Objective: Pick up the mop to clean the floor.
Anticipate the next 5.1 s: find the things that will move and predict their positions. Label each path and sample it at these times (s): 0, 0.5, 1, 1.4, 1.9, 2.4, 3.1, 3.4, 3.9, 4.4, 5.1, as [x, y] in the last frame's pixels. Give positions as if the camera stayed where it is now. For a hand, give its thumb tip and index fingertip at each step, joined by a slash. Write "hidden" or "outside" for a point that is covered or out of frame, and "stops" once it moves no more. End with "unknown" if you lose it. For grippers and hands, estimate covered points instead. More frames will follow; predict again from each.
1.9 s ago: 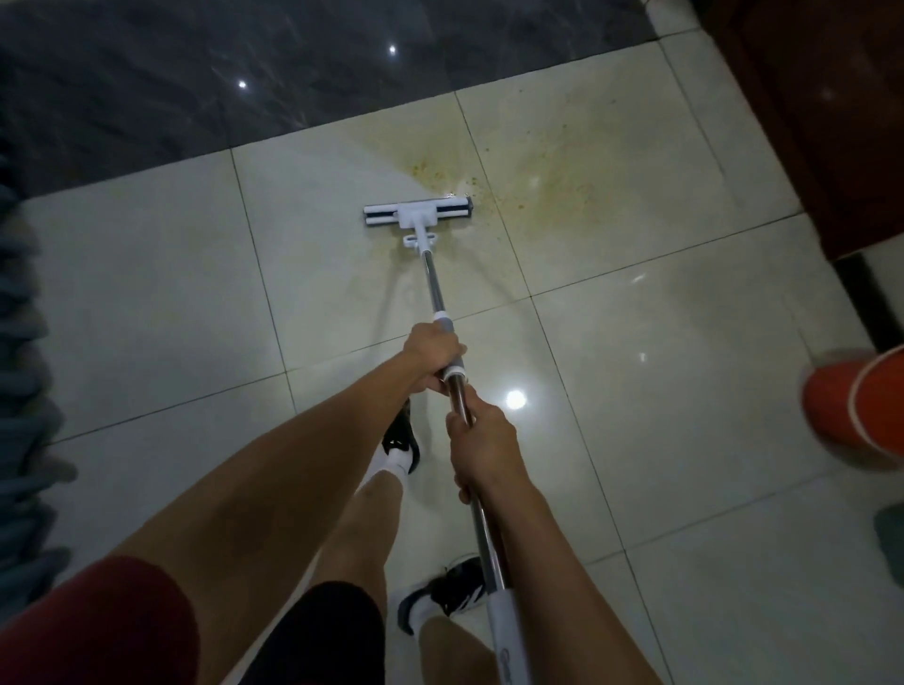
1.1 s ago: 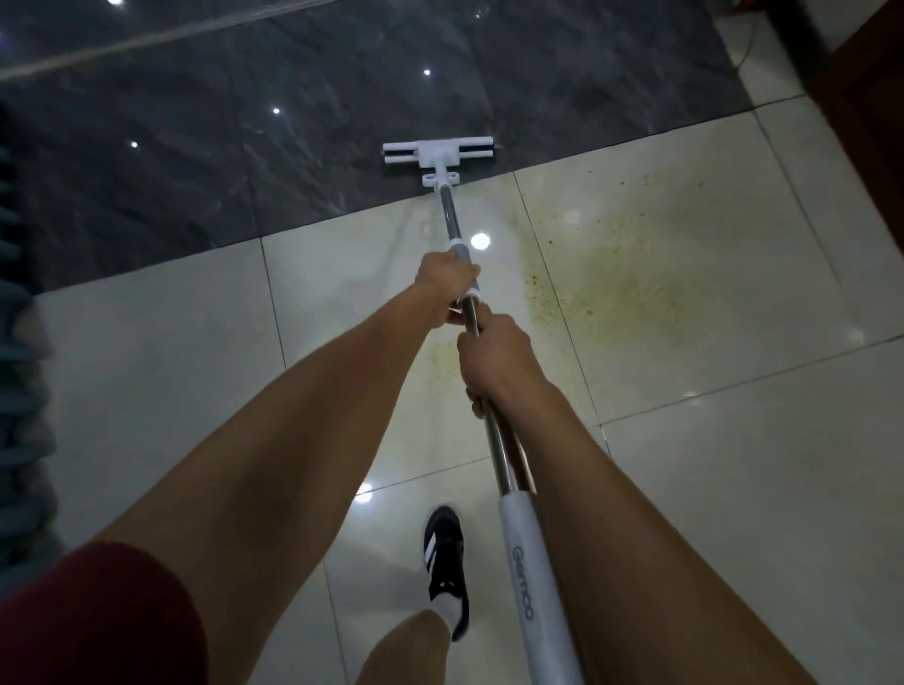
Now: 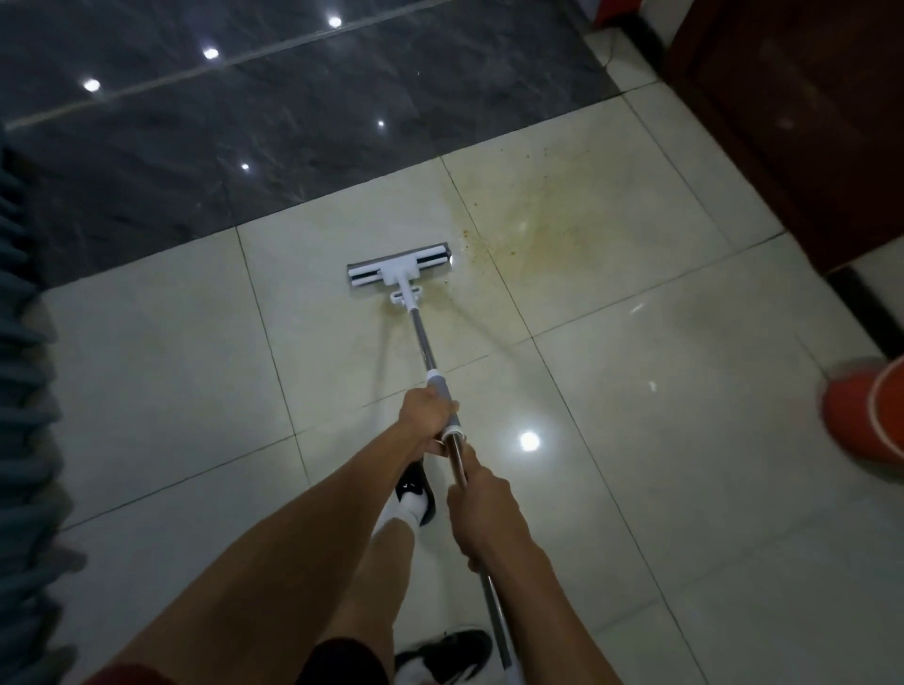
white sponge mop with metal handle: [452, 428] [490, 454] [472, 296] [475, 193] [519, 99] [531, 119] [557, 245] [585, 334] [640, 449] [608, 322] [582, 159]
left hand: [457, 407]/[450, 412] [494, 430]/[484, 427] [482, 287]/[473, 287] [485, 190]/[476, 195] [516, 93]/[514, 106] [531, 115]/[527, 123] [561, 239]/[545, 239] [585, 325]/[573, 323] [632, 434]/[620, 428] [610, 311]/[597, 315] [582, 162]/[580, 163]
right hand: [452, 481]/[461, 441] [496, 501]/[499, 474] [470, 307]/[473, 300] [473, 189]/[478, 193] [528, 94]/[528, 103] [540, 117]/[539, 121] [579, 272]/[570, 250] [611, 377]/[598, 359] [682, 528]/[665, 502] [631, 361]/[625, 346] [592, 179]/[586, 179]

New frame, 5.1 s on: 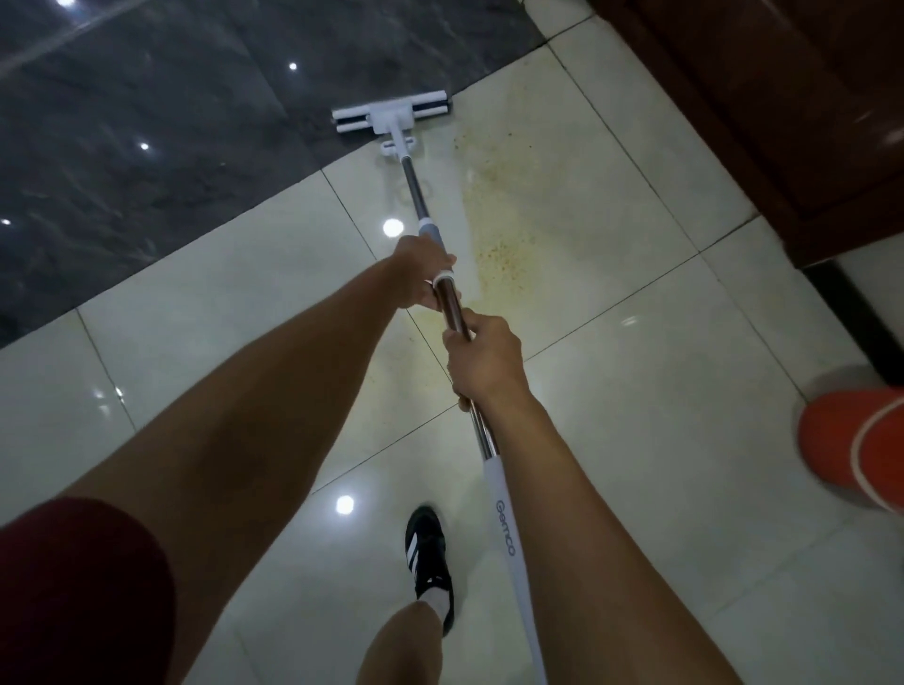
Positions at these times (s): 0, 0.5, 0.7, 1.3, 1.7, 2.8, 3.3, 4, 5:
white sponge mop with metal handle: [442, 277] [520, 396] [600, 495] [782, 684] [700, 454] [617, 132] [701, 392] [746, 525] [713, 150]
left hand: [449, 266]/[446, 267] [514, 366]/[519, 380] [583, 450]/[591, 468] [752, 622]/[725, 615] [684, 424]/[664, 422] [609, 98]/[615, 133] [683, 355]/[690, 378] [727, 469]/[711, 476] [710, 127]/[699, 145]
right hand: [451, 330]/[446, 319] [542, 471]/[533, 448] [636, 590]/[620, 558] outside [752, 555]/[725, 520] [633, 168]/[624, 154] [735, 477]/[712, 443] [795, 627]/[770, 594] [733, 180]/[723, 173]

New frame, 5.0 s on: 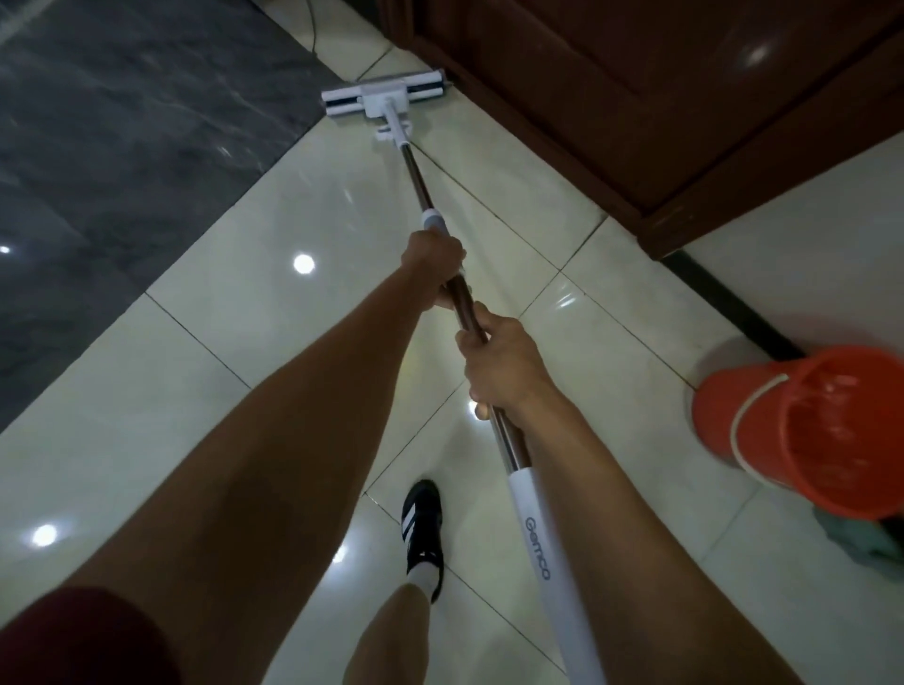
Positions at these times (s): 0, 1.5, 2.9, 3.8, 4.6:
white sponge mop with metal handle: [453, 277] outside outside [626, 615] outside
left hand: [451, 243]/[454, 255] [617, 666]/[611, 669] outside [619, 568]/[616, 558] outside
right hand: [463, 329]/[462, 310] outside outside outside/[640, 679] outside

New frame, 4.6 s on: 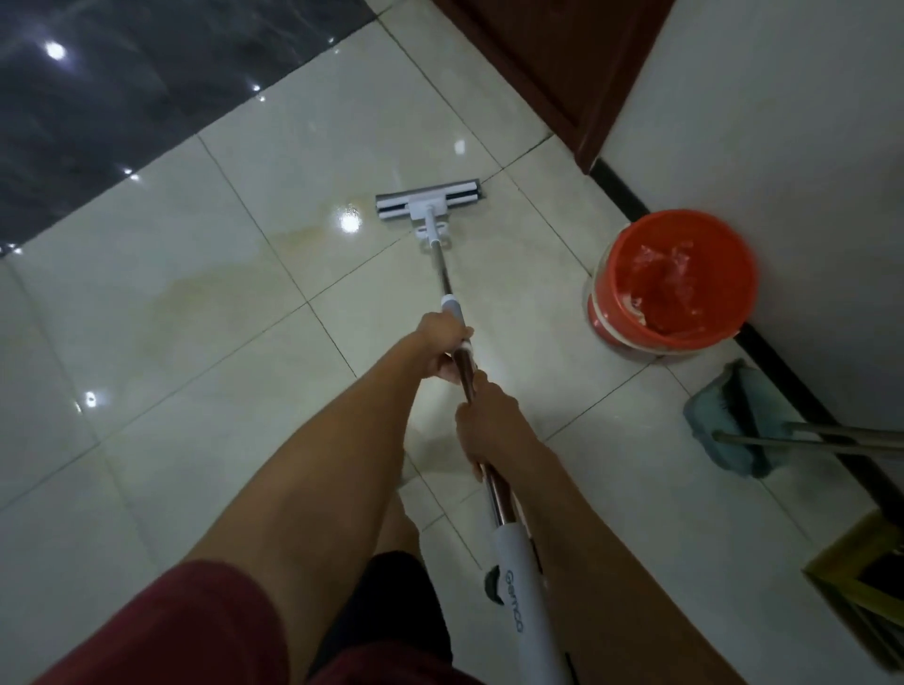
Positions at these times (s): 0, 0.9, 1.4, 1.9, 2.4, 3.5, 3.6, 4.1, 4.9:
white sponge mop with metal handle: [462, 349] [621, 424] [735, 533] [584, 399] [413, 282] [309, 229] [315, 264] [347, 379] [489, 407]
left hand: [468, 331]/[469, 342] [606, 399]/[605, 407] [712, 501]/[706, 503] [572, 375]/[564, 379] [416, 268]/[415, 276] [315, 215]/[317, 231] [322, 249]/[324, 266] [352, 358]/[355, 371] [475, 387]/[476, 399]
right hand: [466, 401]/[470, 379] [671, 487]/[650, 465] [831, 640]/[780, 569] [655, 468]/[619, 414] [452, 332]/[431, 297] [335, 276]/[323, 235] [345, 314]/[330, 268] [395, 444]/[363, 390] [536, 435]/[516, 413]

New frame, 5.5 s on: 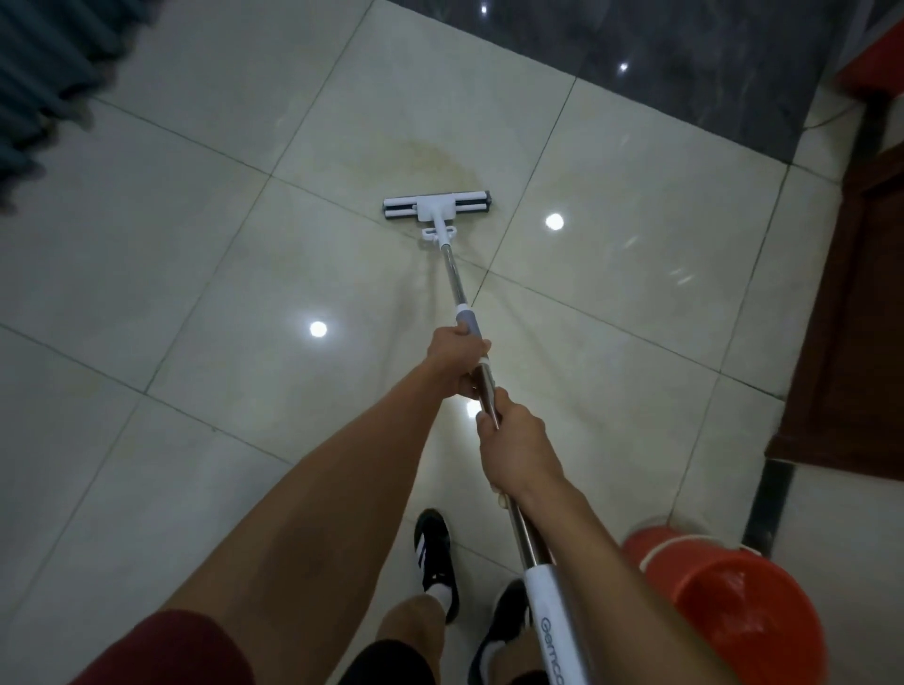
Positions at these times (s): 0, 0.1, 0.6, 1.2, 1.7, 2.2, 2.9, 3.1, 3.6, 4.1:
white sponge mop with metal handle: [480, 362] [473, 328] [445, 130] [395, 19] [365, 13] [342, 50] [312, 99] [305, 103] [274, 130] [280, 166]
left hand: [489, 345]/[474, 343] [482, 315]/[471, 316] [455, 126]/[450, 138] [406, 20]/[400, 30] [394, 15]/[376, 36] [364, 61]/[369, 70] [343, 114]/[341, 124] [326, 111]/[328, 118] [295, 139]/[306, 152] [305, 164]/[302, 170]
right hand: [484, 408]/[487, 395] [474, 368]/[478, 361] [446, 144]/[451, 152] [388, 22]/[397, 30] [355, 15]/[368, 15] [319, 84]/[343, 95] [297, 116]/[318, 126] [308, 136]/[320, 105] [260, 154]/[267, 129] [260, 172]/[275, 158]

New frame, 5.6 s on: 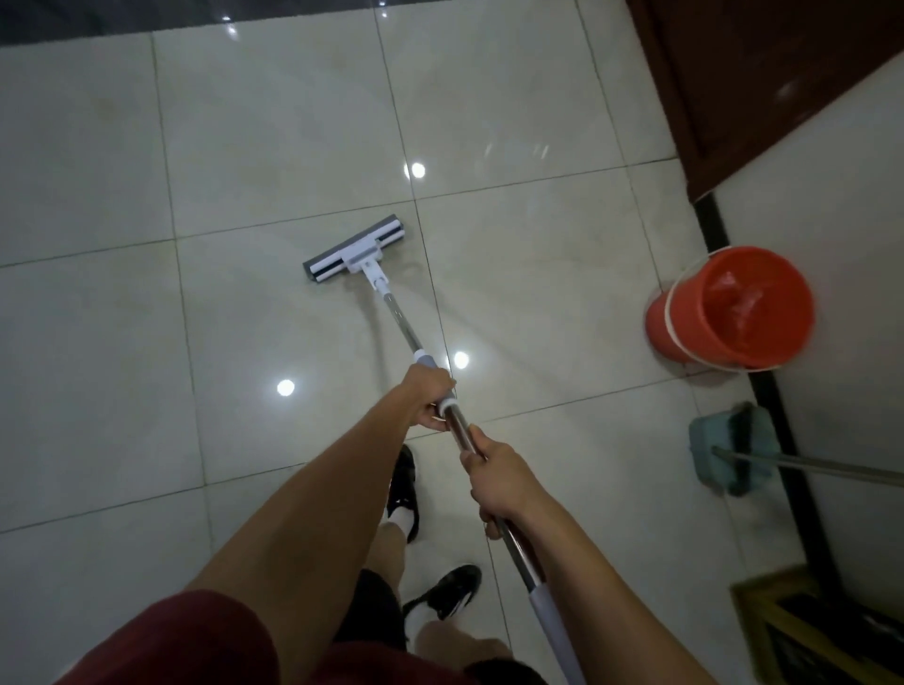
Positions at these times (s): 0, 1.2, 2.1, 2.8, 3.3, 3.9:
white sponge mop with metal handle: [446, 404] [499, 299] [495, 417] [550, 382] [626, 245] [745, 163]
left hand: [454, 387]/[449, 391] [504, 291]/[497, 290] [504, 401]/[502, 402] [558, 371]/[550, 365] [622, 246]/[619, 251] [704, 173]/[716, 174]
right hand: [468, 447]/[462, 423] [505, 325]/[498, 320] [484, 467]/[476, 452] [541, 412]/[525, 404] [630, 252]/[623, 243] [771, 159]/[754, 166]

